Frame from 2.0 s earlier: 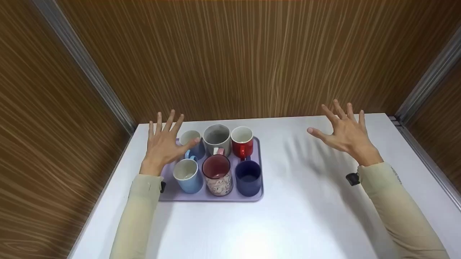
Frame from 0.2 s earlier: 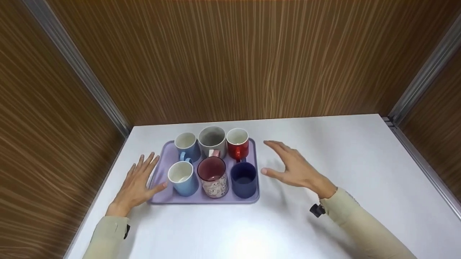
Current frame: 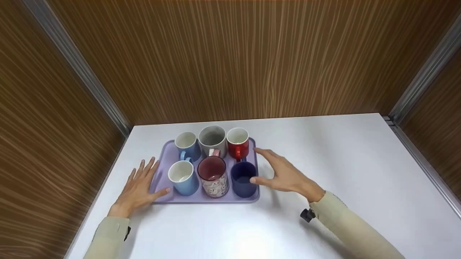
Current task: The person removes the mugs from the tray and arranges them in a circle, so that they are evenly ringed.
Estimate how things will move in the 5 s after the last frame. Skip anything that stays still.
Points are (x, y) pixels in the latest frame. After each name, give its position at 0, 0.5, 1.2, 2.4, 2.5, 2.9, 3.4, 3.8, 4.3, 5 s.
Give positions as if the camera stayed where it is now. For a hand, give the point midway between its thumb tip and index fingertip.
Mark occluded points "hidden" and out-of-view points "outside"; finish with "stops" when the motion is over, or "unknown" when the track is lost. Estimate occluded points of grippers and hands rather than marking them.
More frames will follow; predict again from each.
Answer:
navy blue mug: (244, 179) (244, 179) (244, 179) (248, 175) (249, 173) (257, 169) (270, 164) (280, 161) (291, 158) (308, 155)
left hand: (169, 174) (168, 180) (168, 183) unknown
right hand: (257, 161) (246, 171) (245, 173) (248, 170) (250, 168) (257, 164) (270, 158) (280, 155) (293, 151) (309, 146)

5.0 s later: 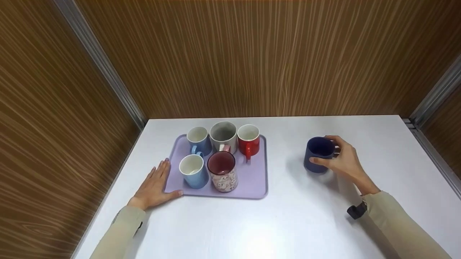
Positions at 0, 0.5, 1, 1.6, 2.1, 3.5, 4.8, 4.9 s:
navy blue mug: (319, 155) (327, 154) stops
right hand: (321, 146) (330, 146) (333, 147) (334, 147) (327, 141) (246, 159) (225, 163) (225, 163)

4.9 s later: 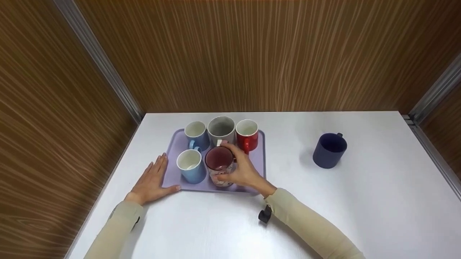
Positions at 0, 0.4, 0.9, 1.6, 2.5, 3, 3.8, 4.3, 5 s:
pink patterned mug: (220, 167) (221, 166) (226, 163) (247, 164) (290, 170) (319, 179) (346, 177) (356, 169) (359, 161)
right hand: (223, 158) (223, 157) (227, 155) (248, 157) (291, 163) (322, 171) (352, 170) (361, 162) (364, 154)

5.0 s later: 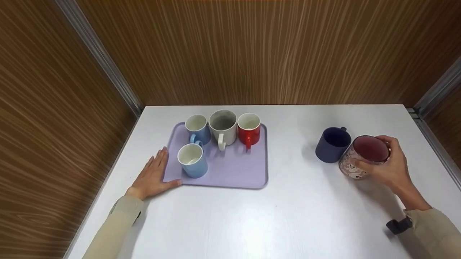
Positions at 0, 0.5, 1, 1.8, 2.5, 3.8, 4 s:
right hand: (368, 148) (368, 147) (368, 148) (375, 143) (322, 135) (233, 139) (222, 141)

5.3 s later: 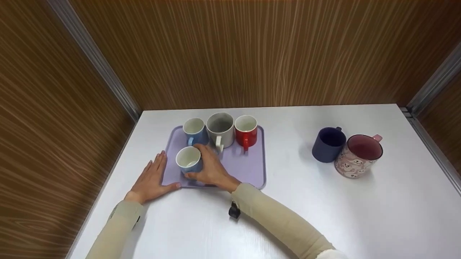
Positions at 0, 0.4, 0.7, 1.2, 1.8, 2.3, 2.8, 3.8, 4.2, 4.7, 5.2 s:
light blue mug: (189, 162) (190, 162) (189, 162) (189, 162) (194, 168) (207, 169) (228, 170) (277, 172) (302, 177) (332, 181) (349, 185)
right hand: (194, 158) (194, 159) (194, 158) (193, 158) (197, 164) (208, 165) (228, 167) (277, 169) (303, 173) (334, 178) (352, 181)

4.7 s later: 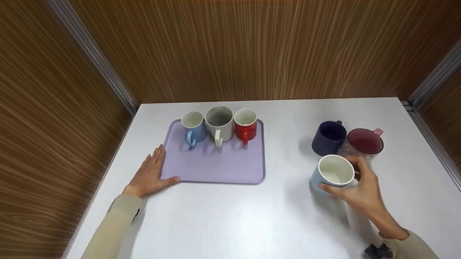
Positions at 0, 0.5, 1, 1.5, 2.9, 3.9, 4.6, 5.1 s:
light blue mug: (332, 175) (349, 179) (359, 179) (363, 178) stops
right hand: (334, 172) (352, 176) (363, 176) (367, 176) (373, 168) (299, 141) (261, 135) (249, 136)

